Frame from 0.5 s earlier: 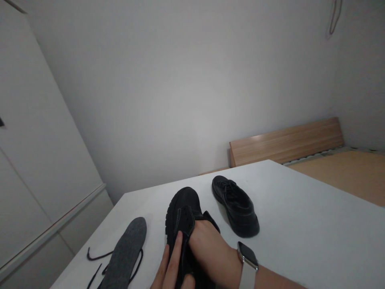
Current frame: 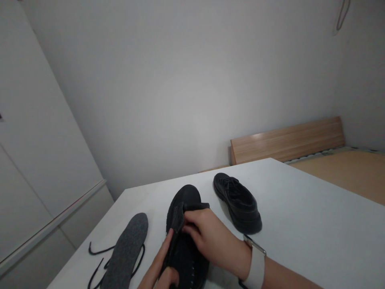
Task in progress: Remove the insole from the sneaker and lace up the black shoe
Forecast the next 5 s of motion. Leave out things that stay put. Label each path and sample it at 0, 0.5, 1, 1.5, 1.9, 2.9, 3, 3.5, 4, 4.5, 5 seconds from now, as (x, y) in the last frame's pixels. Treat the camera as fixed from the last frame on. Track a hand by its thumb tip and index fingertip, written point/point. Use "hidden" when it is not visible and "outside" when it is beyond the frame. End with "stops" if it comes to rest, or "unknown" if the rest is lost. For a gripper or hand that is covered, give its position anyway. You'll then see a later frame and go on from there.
black shoe: (184, 237) (146, 224) (113, 203) (112, 207) (106, 207) stops
black shoe: (238, 202) (238, 202) (230, 198) (225, 199) (212, 213) (163, 239) (163, 239) (164, 239) (166, 238) stops
black shoelace: (230, 185) (230, 185) hidden hidden hidden (180, 232) (181, 231) (179, 229) (184, 229) (177, 227) (177, 229)
right hand: (185, 227)/(178, 233) (198, 211)/(185, 209) (220, 190)/(221, 185) (224, 199)/(223, 187) (215, 203)/(206, 198) (177, 239)/(166, 230) (178, 241)/(166, 230) (179, 227)/(176, 232) (191, 212)/(184, 218) (181, 218)/(178, 221) (181, 220)/(179, 227)

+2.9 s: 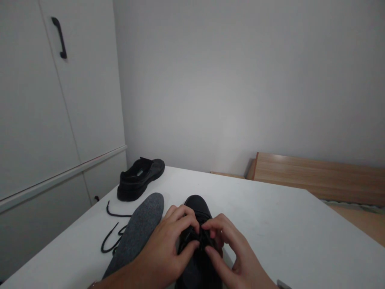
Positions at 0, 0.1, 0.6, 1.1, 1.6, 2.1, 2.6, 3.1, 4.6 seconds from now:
black shoelace: (200, 232) (202, 233) (201, 229) (207, 232) (201, 227) (199, 229) (202, 228) (199, 225) (199, 221)
left hand: (193, 242)/(199, 239) (195, 239)/(200, 239) (191, 234)/(193, 230) (190, 232)/(204, 235) (184, 231)/(193, 242) (187, 225)/(188, 230) (186, 216)/(182, 219) (193, 219)/(189, 225) (184, 218)/(187, 214)
right hand: (211, 247)/(203, 232) (213, 250)/(205, 233) (216, 234)/(212, 239) (242, 228)/(235, 232) (220, 225)/(215, 227) (220, 227)/(215, 234) (232, 220)/(229, 224) (213, 224)/(211, 229) (220, 222)/(219, 230)

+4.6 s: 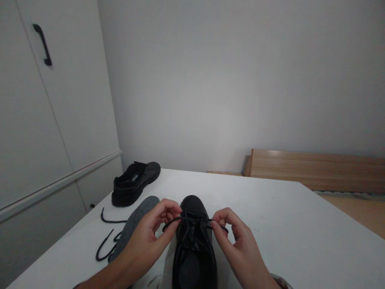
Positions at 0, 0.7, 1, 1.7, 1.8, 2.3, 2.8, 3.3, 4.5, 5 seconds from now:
black shoelace: (194, 221) (194, 217) (194, 217) (194, 217) (194, 217) (194, 218) (195, 219) (195, 219) (189, 215) (194, 215)
left hand: (178, 219)/(181, 215) (169, 214)/(173, 205) (157, 205)/(157, 197) (180, 214)/(182, 216) (181, 216)/(182, 219) (180, 217)/(182, 222) (179, 212)/(172, 216) (177, 217)/(179, 212) (153, 202)/(167, 233) (185, 215)/(188, 217)
right hand: (213, 220)/(213, 228) (223, 214)/(220, 217) (239, 208)/(234, 209) (210, 216)/(208, 219) (208, 218)/(206, 220) (212, 218)/(208, 225) (217, 220)/(219, 221) (214, 218)/(217, 215) (254, 208)/(236, 227) (207, 218)/(200, 216)

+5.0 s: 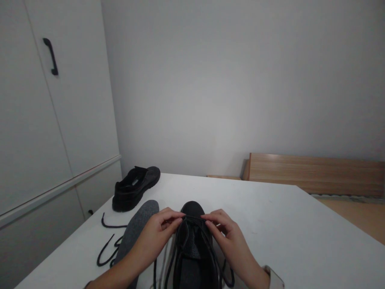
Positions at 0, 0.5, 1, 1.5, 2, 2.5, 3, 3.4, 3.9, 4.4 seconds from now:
black shoe: (194, 246) (194, 246) (194, 246) (194, 246) (194, 246) (194, 246) (194, 246) (194, 246) (194, 246) (196, 235)
black shoelace: (193, 218) (194, 220) (194, 218) (195, 195) (196, 203) (190, 226) (147, 226) (138, 259) (135, 256) (131, 251)
left hand: (184, 219)/(187, 221) (180, 215)/(185, 218) (174, 221)/(174, 225) (160, 196)/(158, 202) (138, 184)/(134, 189) (148, 189)/(145, 186) (147, 187)/(149, 183) (146, 209)/(151, 201) (164, 220)/(172, 227) (192, 269)/(196, 277)
right hand: (206, 221)/(199, 220) (211, 220)/(207, 225) (215, 222)/(213, 222) (237, 202)/(236, 203) (269, 196)/(269, 197) (232, 197)/(228, 196) (147, 192)/(139, 189) (201, 206)/(195, 204) (212, 210)/(207, 214) (209, 215)/(204, 219)

